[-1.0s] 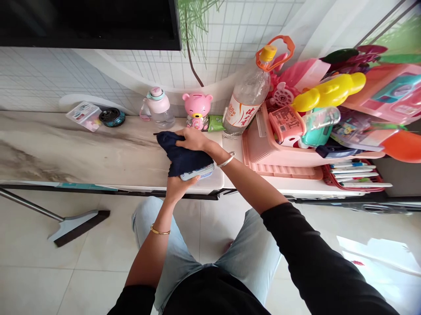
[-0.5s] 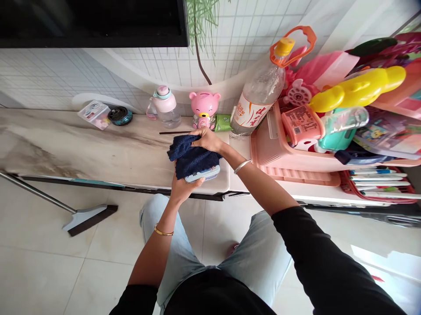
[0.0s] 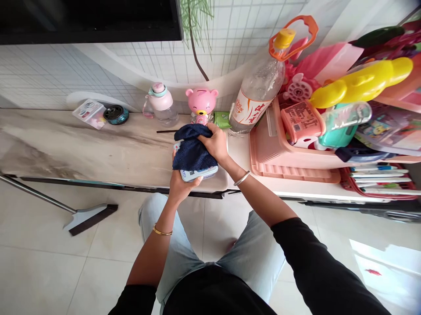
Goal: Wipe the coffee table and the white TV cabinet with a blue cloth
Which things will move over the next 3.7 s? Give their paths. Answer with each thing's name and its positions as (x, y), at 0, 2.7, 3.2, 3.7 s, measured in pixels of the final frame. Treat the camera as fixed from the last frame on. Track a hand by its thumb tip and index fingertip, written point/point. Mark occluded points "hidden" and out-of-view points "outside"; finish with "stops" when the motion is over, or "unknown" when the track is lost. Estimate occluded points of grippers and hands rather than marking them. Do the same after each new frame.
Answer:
dark blue cloth: (193, 151) (201, 169) (209, 179) (215, 170)
blue printed tin box: (194, 166) hidden (190, 183) (197, 169)
right hand: (199, 136)/(199, 134) (212, 155)/(206, 146) (206, 156)/(202, 164) (220, 145)/(216, 149)

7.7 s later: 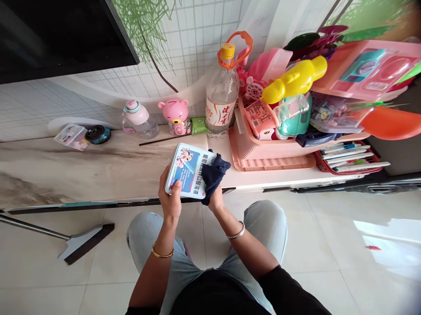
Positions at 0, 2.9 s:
blue printed tin box: (190, 171) (152, 167)
left hand: (178, 180)/(171, 166) (239, 98)/(205, 76)

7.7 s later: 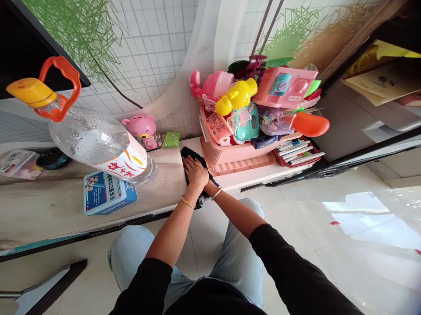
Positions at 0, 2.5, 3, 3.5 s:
dark blue cloth: (194, 166) (198, 169) (201, 177) (200, 175)
left hand: (202, 167)/(192, 156) (202, 162)/(203, 155) (207, 180)/(209, 170) (202, 160)/(201, 152)

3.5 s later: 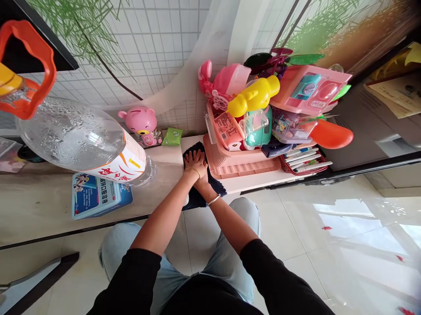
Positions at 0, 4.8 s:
dark blue cloth: (201, 177) (224, 186)
left hand: (204, 161)/(203, 152) (228, 195)/(225, 185)
right hand: (190, 164)/(188, 153) (219, 198)/(215, 192)

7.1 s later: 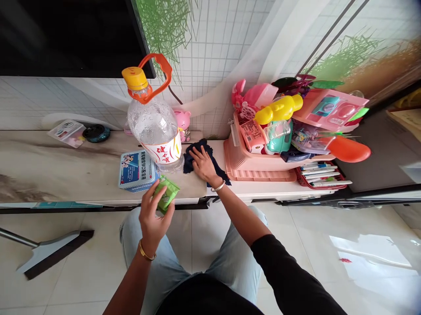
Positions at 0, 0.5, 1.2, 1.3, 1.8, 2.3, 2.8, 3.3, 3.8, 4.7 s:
dark blue cloth: (201, 160) (199, 186) (197, 161) (198, 158) (195, 146) (198, 161) (202, 181) (214, 201) (235, 218) hidden
small green carton: (166, 194) (122, 184) (121, 184) (119, 184) (112, 189) (119, 190) (152, 186) (188, 181) (189, 180) (185, 187)
left hand: (171, 200)/(168, 187) (137, 189)/(118, 177) (138, 191)/(116, 180) (137, 191)/(114, 180) (133, 197)/(107, 186) (136, 197)/(114, 185) (162, 193)/(152, 179) (187, 185)/(190, 175) (190, 185)/(193, 174) (175, 147)/(128, 122)
right hand: (195, 161)/(189, 151) (193, 204)/(181, 195) (198, 154)/(193, 144) (198, 149)/(194, 140) (195, 138)/(193, 130) (194, 163)/(192, 152) (195, 195)/(187, 189) (217, 206)/(213, 208) (236, 198)/(239, 212) unknown

